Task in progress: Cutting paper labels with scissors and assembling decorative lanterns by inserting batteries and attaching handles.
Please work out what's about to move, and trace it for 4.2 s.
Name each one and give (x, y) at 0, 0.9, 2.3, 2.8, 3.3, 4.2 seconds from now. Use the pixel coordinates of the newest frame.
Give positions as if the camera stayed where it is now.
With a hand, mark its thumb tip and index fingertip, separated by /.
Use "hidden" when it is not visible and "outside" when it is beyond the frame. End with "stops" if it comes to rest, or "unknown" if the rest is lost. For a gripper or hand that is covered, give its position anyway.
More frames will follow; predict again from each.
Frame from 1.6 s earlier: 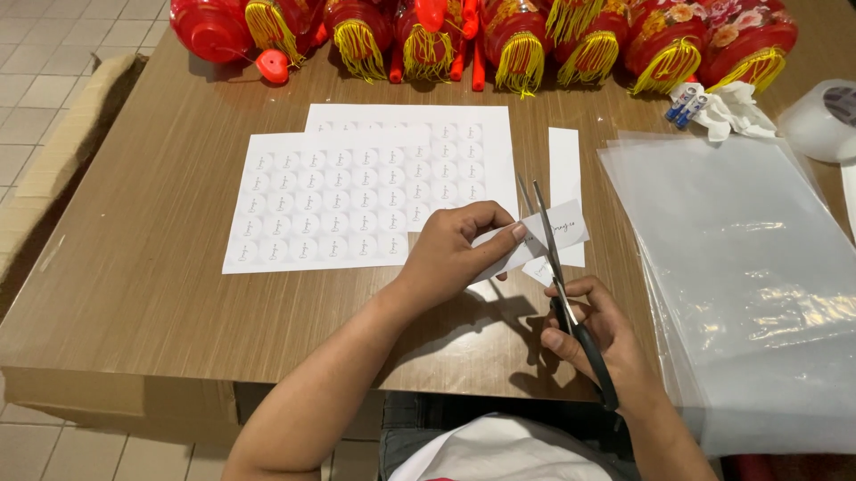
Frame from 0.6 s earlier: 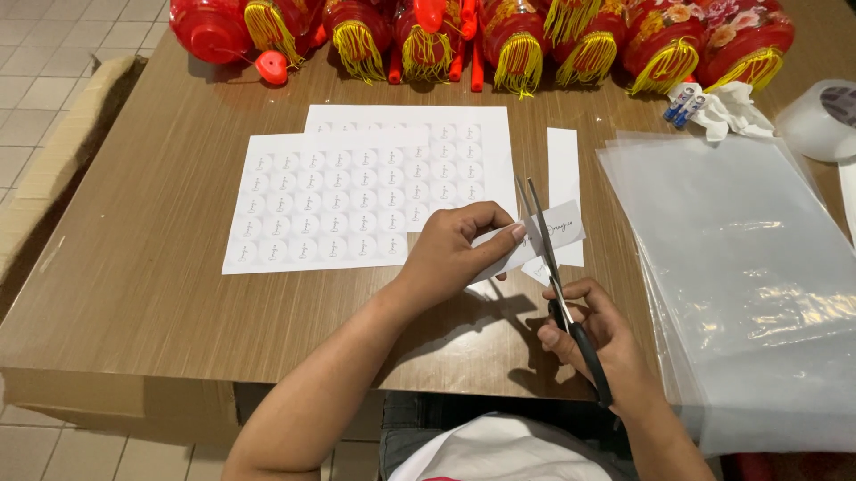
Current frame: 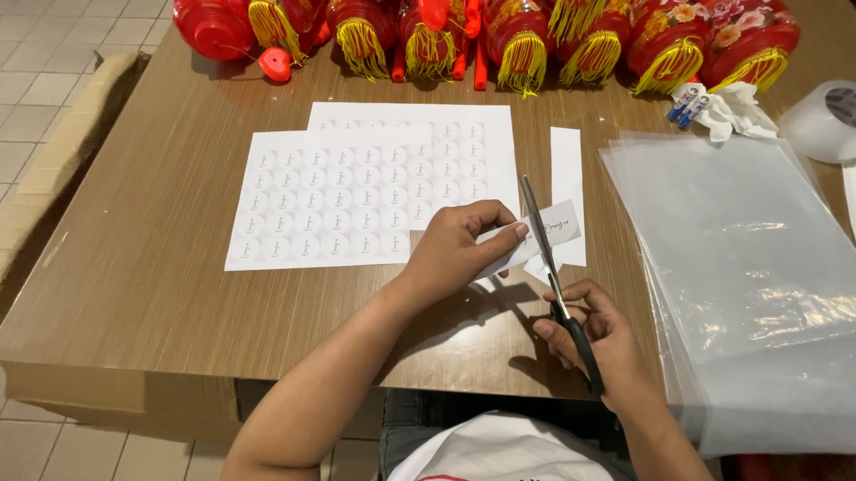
black-handled scissors: (558, 297) (601, 261) (563, 294) (562, 292) (558, 289) (597, 261)
printed label strip: (530, 239) (533, 293) (533, 233) (530, 232) (530, 232) (533, 285)
left hand: (524, 229)/(517, 245) (547, 289)/(545, 291) (525, 230)/(521, 243) (524, 229)/(516, 245) (521, 230)/(513, 243) (546, 283)/(536, 291)
right hand: (540, 325)/(554, 306) (561, 292)/(583, 261) (541, 327)/(556, 299) (542, 324)/(557, 296) (537, 319)/(554, 299) (556, 294)/(575, 263)

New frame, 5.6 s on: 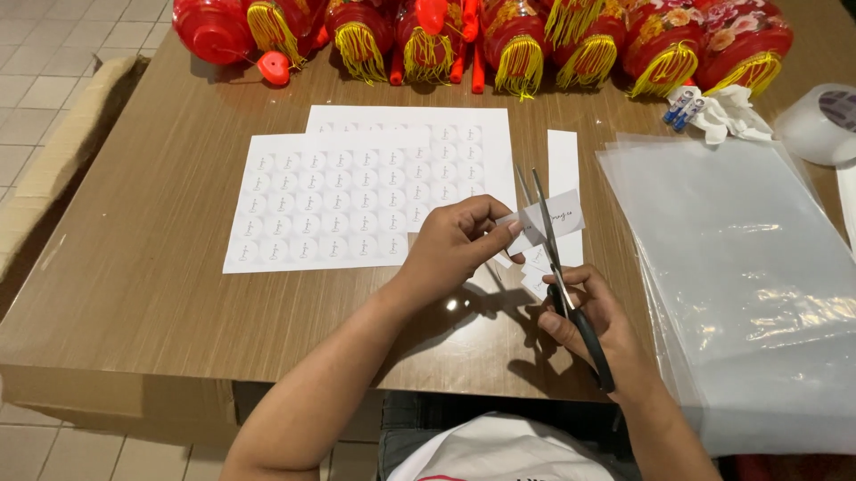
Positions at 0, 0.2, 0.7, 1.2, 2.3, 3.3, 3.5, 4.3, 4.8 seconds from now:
black-handled scissors: (562, 289) (561, 288) (561, 288) (556, 285) (648, 259) (665, 192) (663, 197) stops
printed label strip: (539, 222) (538, 223) (537, 223) (536, 223) (539, 261) hidden hidden hidden hidden
small cut paper labels: (535, 275) (535, 275) (535, 275) (535, 275) (535, 275) (535, 275) (535, 275) (536, 291) (545, 308)
left hand: (519, 227)/(522, 237) (520, 228)/(519, 237) (522, 228)/(522, 237) (520, 229)/(517, 239) (534, 264)/(534, 250) (500, 211)/(499, 198) (504, 240)/(513, 224) (490, 233)/(499, 214) (486, 214)/(491, 199)
right hand: (545, 320)/(557, 290) (544, 320)/(558, 290) (543, 322)/(555, 292) (536, 318)/(554, 294) (637, 290)/(654, 260) (670, 216)/(687, 202) (661, 220)/(681, 206) (513, 320)/(521, 263) (490, 285)/(505, 217)

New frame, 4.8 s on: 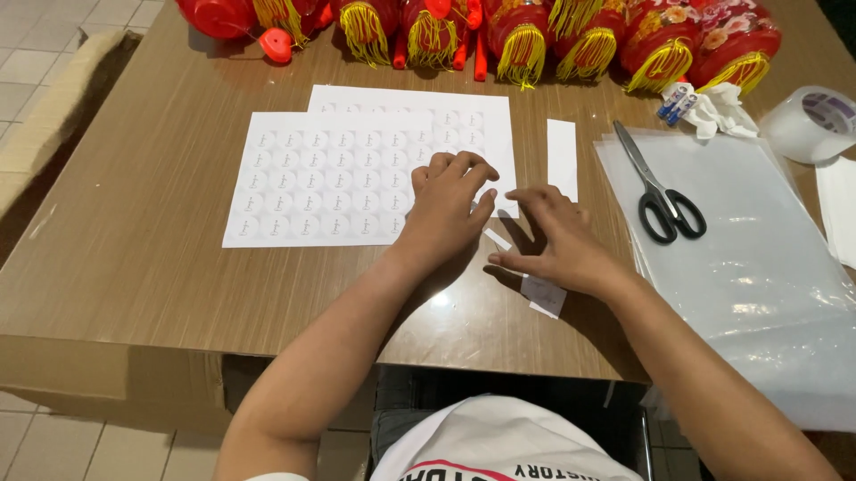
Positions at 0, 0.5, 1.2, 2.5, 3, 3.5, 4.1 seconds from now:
long white paper strip: (562, 163) (562, 163) (562, 163) (574, 108) (569, 116) (565, 123) (563, 132)
small white paper scrap: (498, 240) (514, 230) (563, 221) hidden hidden hidden hidden
left hand: (489, 195)/(493, 181) (463, 224)/(472, 214) (464, 228)/(474, 211) stops
right hand: (491, 263)/(507, 199) (532, 231)/(530, 223) (565, 235)/(564, 200) (544, 154)/(552, 138) (552, 139)/(582, 105) (593, 102)/(577, 86) (606, 99)/(591, 100)

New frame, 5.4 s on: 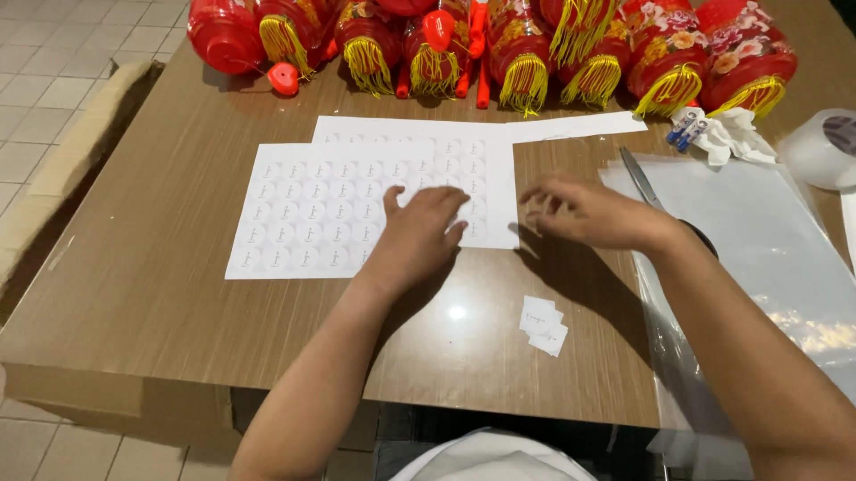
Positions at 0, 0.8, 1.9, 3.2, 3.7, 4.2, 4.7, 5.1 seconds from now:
black-handled scissors: (655, 203) (655, 203) (655, 203) outside outside outside stops
trimmed printed label sheet: (334, 210) (332, 185) (335, 163) stops
small cut paper labels: (543, 325) (543, 325) (543, 325) (543, 325) (543, 325) (541, 320) (542, 292) (546, 300)
left hand: (458, 225)/(464, 198) (385, 242)/(370, 197) (398, 218)/(370, 174) (377, 210)/(368, 173) stops
right hand: (535, 229)/(523, 209) (575, 338)/(555, 304) (455, 210)/(459, 174) outside outside (541, 356)/(539, 273) (538, 321)/(540, 278) (545, 322)/(548, 276)

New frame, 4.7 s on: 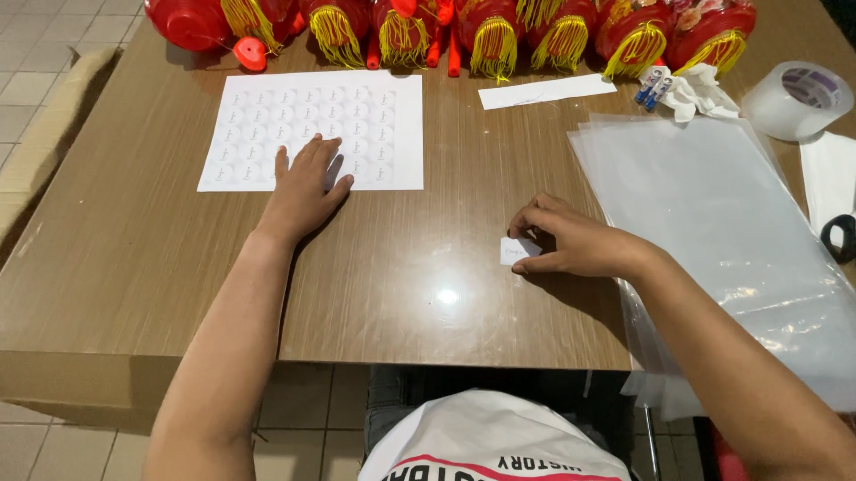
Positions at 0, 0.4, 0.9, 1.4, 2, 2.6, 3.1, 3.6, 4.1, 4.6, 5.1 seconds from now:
small cut paper labels: (518, 251) (523, 259) (522, 260) (521, 257) (527, 263) (448, 177) (415, 162) stops
red floral lantern with yellow tassels: (187, 21) (187, 21) (187, 21) (187, 21) (187, 21) (187, 21) (187, 21) (187, 21) outside outside outside
red plastic lantern handle: hidden hidden hidden hidden hidden hidden hidden hidden hidden (211, 70) (277, 44)
left hand: (352, 178)/(338, 144) (353, 179)/(339, 145) (351, 179)/(340, 149) (350, 179)/(340, 151) (347, 178)/(337, 148) (336, 167)/(326, 137) (348, 172)/(342, 141) (236, 65)/(212, 47) outside/(117, 2) outside/(132, 2) outside
right hand: (513, 276)/(515, 237) (520, 278)/(523, 235) (518, 280)/(517, 246) (520, 283)/(510, 249) (516, 277)/(512, 258) (446, 183)/(439, 169) (404, 151)/(404, 139) (445, 109)/(461, 98) (441, 101)/(455, 94) (445, 99)/(458, 88) (448, 100)/(461, 88)

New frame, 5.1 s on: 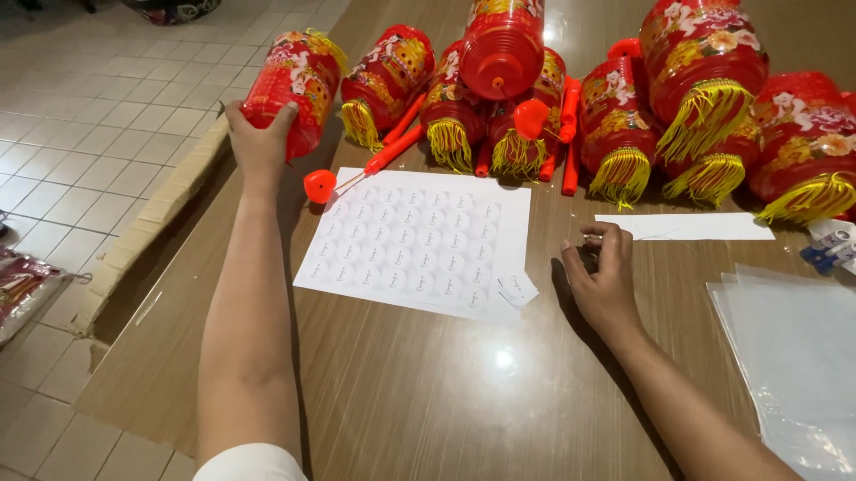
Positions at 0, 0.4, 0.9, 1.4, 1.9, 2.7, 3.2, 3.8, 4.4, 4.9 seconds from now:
red floral lantern with yellow tassels: (294, 91) (277, 52) (460, 122) (625, 288) (526, 293) (557, 264) stops
red plastic lantern handle: (393, 150) (366, 168) (365, 267) (546, 399) (621, 394) (628, 375) (622, 372) (620, 372) (625, 361) (625, 368)
left hand: (299, 102)/(248, 101) (248, 72)/(228, 59) (400, 196)/(357, 68) (591, 319)/(531, 163) (490, 359)/(456, 249) (561, 328)/(576, 287) (605, 388)/(590, 370) (610, 403)/(600, 365) (611, 389)/(594, 361) (615, 401)/(603, 364)
right hand: (568, 246)/(585, 233) (570, 245)/(583, 236) (597, 245)/(610, 237) (525, 444)/(524, 398) (622, 454)/(632, 451) (646, 420)/(619, 393) (635, 414)/(619, 376) (637, 416)/(639, 395) (644, 392)/(653, 369) (650, 398)/(636, 370)

